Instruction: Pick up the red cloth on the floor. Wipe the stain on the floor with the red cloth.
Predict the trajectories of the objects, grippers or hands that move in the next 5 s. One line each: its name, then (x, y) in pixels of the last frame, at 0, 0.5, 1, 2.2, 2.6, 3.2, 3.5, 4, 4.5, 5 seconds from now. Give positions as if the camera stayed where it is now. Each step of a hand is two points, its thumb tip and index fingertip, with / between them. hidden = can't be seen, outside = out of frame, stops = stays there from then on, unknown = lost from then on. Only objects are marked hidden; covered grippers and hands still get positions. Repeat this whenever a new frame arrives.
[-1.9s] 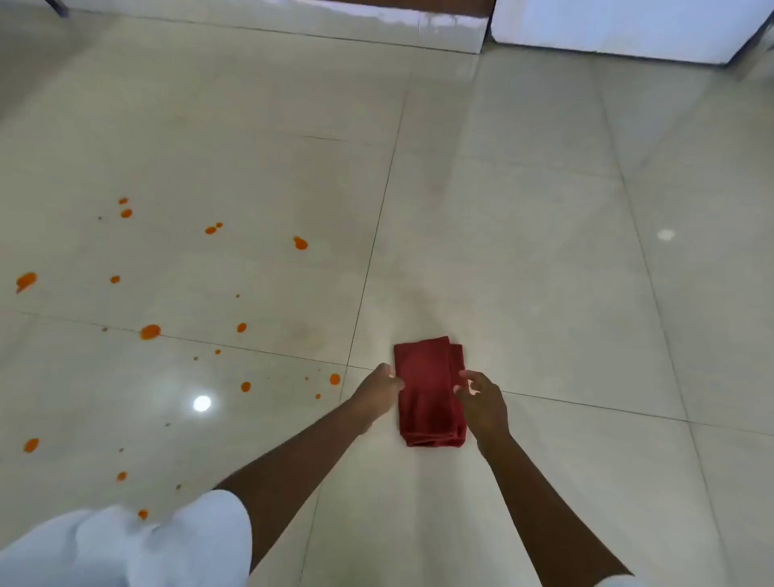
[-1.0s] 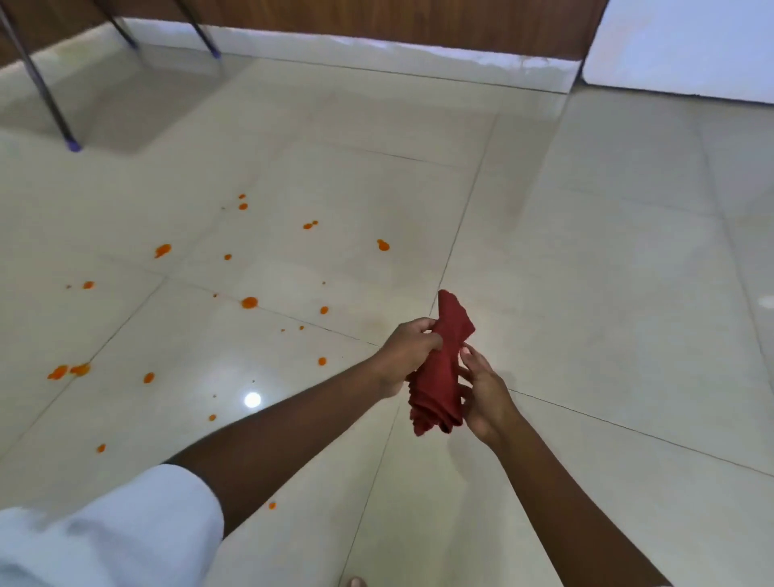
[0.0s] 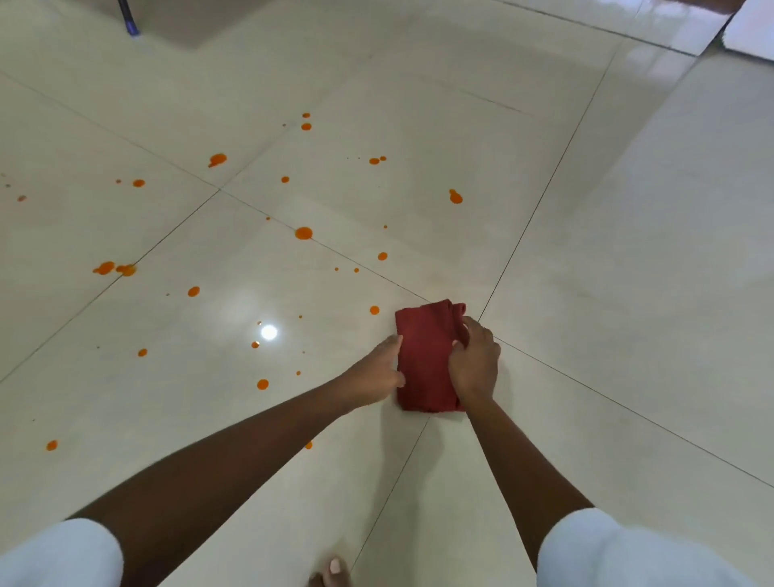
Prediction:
red cloth: (431, 356) (451, 330) (437, 304) (357, 328) (318, 346) (300, 354) (319, 414) (316, 375) (268, 352) (217, 405)
left hand: (404, 378)/(402, 333) (341, 397)/(342, 344) (351, 411)/(348, 351) (261, 412)/(235, 357) (243, 455)/(209, 379) (246, 463)/(202, 395) (224, 496)/(186, 430) (220, 496)/(185, 429) (202, 479)/(164, 421) (161, 485)/(105, 446)
right hand: (456, 342)/(464, 317) (430, 331)/(436, 303) (414, 307)/(421, 280) (336, 335)/(328, 315) (300, 357)/(287, 337) (269, 367)/(267, 336) (300, 433)/(278, 405) (294, 394)/(279, 362) (243, 369)/(233, 344) (191, 443)/(173, 419)

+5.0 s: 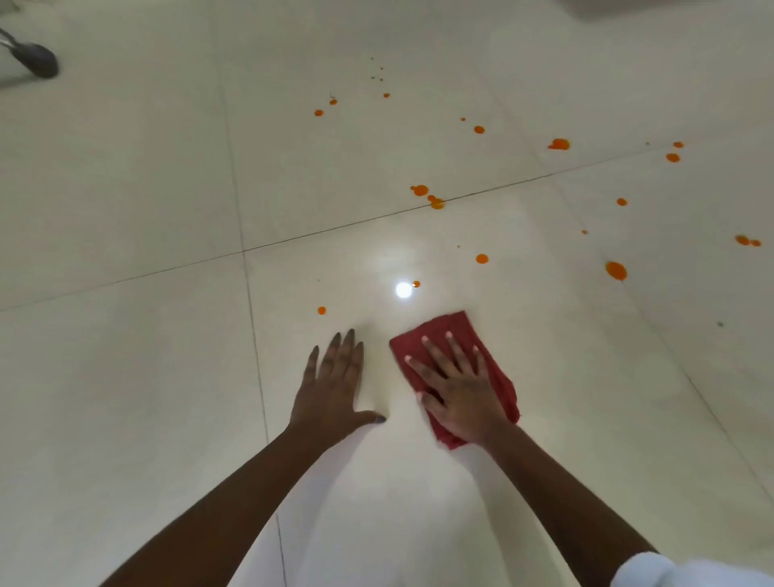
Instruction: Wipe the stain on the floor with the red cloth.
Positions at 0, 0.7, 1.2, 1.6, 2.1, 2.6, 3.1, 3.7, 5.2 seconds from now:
red cloth: (456, 379) (369, 339) (397, 328) (502, 355) (487, 311) (448, 269) (439, 197) (507, 222) (474, 251)
left hand: (388, 415)/(356, 341) (338, 393)/(285, 323) (343, 391)/(292, 324) (405, 359)/(369, 305) (400, 306)/(379, 252) (410, 293)/(380, 228) (405, 284)/(380, 222) (405, 283)/(379, 220) (378, 217)/(359, 172)
right hand: (420, 395)/(410, 359) (336, 353)/(327, 331) (367, 339)/(351, 317) (466, 350)/(462, 316) (456, 314)/(448, 287) (418, 274)/(409, 260) (411, 194)/(404, 179) (481, 210)/(489, 193) (443, 243)/(444, 220)

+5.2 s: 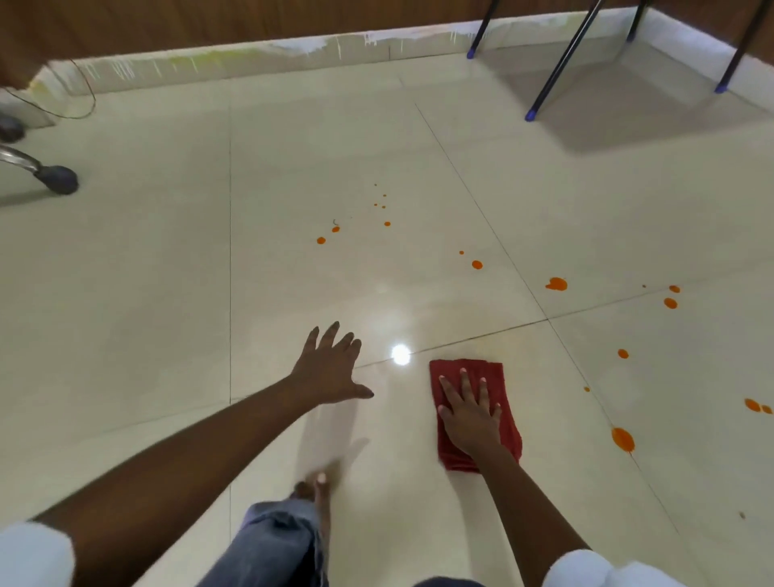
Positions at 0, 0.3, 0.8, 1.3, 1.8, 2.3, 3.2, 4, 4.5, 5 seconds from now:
red cloth: (474, 414) (417, 354) (483, 285) (454, 255) (404, 247) (378, 228) (372, 234) (372, 259) (396, 266) (436, 319)
left hand: (374, 388)/(357, 331) (362, 375)/(349, 317) (375, 352)/(374, 293) (373, 354)/(367, 321) (343, 308)/(324, 260) (342, 312)/(321, 295) (329, 308)/(308, 259) (321, 308)/(302, 265) (343, 321)/(317, 271) (390, 347)/(378, 289)
right hand: (441, 403)/(443, 373) (388, 359)/(383, 329) (457, 273)/(471, 259) (431, 249)/(435, 233) (384, 242)/(383, 228) (359, 226)/(355, 212) (356, 228)/(349, 217) (354, 256)/(344, 247) (376, 264)/(367, 252) (412, 321)/(401, 305)

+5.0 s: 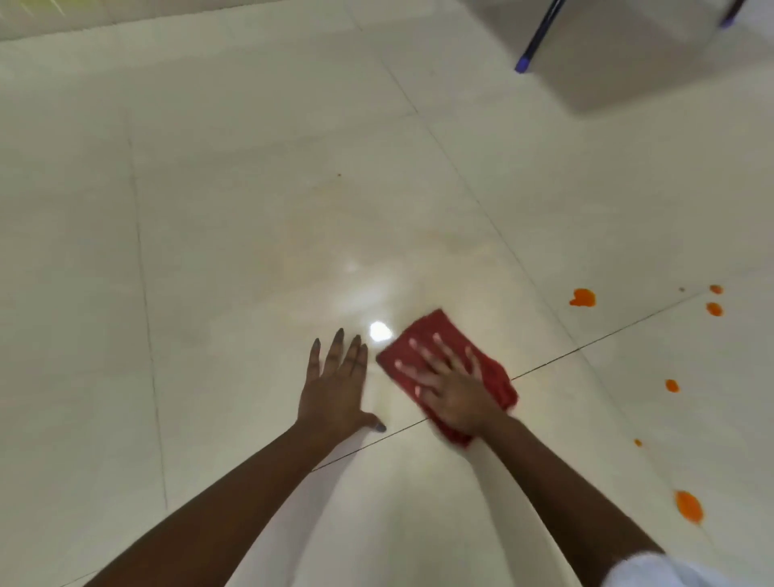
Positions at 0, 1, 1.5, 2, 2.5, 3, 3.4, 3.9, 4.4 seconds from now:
red cloth: (446, 376) (555, 478) (734, 544) (767, 502) (698, 508) (641, 480) (643, 419) (627, 392) (625, 318)
left hand: (388, 421)/(363, 337) (542, 422)/(552, 427) (689, 489)/(717, 477) (702, 519)/(723, 512) (588, 494)/(605, 399) (585, 498)/(573, 382) (585, 445)/(560, 344) (577, 420)/(540, 324) (556, 398)/(527, 310)
right hand: (415, 384)/(397, 356) (568, 468)/(592, 408) (764, 544)/(755, 516) outside (665, 477)/(691, 452) (617, 468)/(615, 436) (620, 403)/(622, 374) (600, 378)/(605, 349) (595, 298)/(597, 279)

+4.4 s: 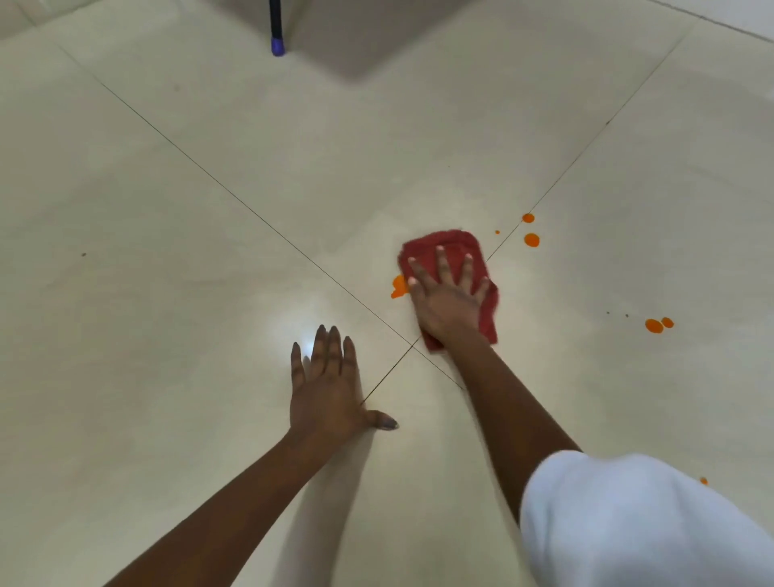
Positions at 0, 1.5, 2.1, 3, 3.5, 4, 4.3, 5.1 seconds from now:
red cloth: (449, 289) (409, 341) (531, 383) (687, 530) (711, 498) (667, 472) (706, 463) (704, 456)
left hand: (400, 416)/(344, 328) (376, 426)/(312, 344) (429, 466)/(386, 361) (561, 498)/(538, 401) (616, 485)/(595, 408) (657, 429)/(674, 416) (671, 393)/(643, 374) (723, 407)/(723, 404)
right hand: (411, 282)/(411, 258) (374, 340)/(363, 315) (490, 379)/(479, 350) (657, 521)/(644, 468) (675, 485)/(661, 434) (693, 456)/(717, 417) (761, 451)/outside (730, 452)/(753, 462)

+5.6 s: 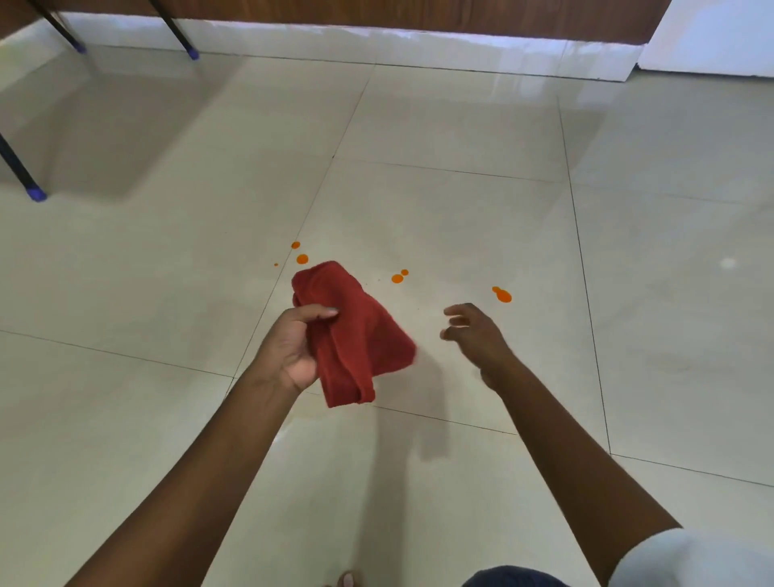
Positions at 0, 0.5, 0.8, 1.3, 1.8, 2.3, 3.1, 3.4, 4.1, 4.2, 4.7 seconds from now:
red cloth: (348, 333) (381, 333) (388, 359) (409, 329) (419, 306) (415, 368) (452, 295) (506, 293) (434, 309) (432, 282) (399, 282)
left hand: (341, 316)/(344, 299) (317, 323)/(330, 316) (355, 348)/(371, 359) (366, 320)/(367, 292) (337, 331)/(368, 326) (352, 370)/(344, 340) (368, 367)/(342, 310) (370, 366)/(342, 308) (344, 353)/(298, 302) (340, 352)/(290, 308) (338, 354)/(293, 308)
right hand: (449, 334)/(444, 322) (429, 310)/(419, 301) (430, 319)/(422, 305) (461, 316)/(452, 307) (476, 341)/(467, 333) (406, 371)/(392, 350) (429, 282)/(442, 264) (482, 280)/(497, 264) (412, 299)/(415, 280) (408, 274)/(415, 255) (375, 276)/(379, 256)

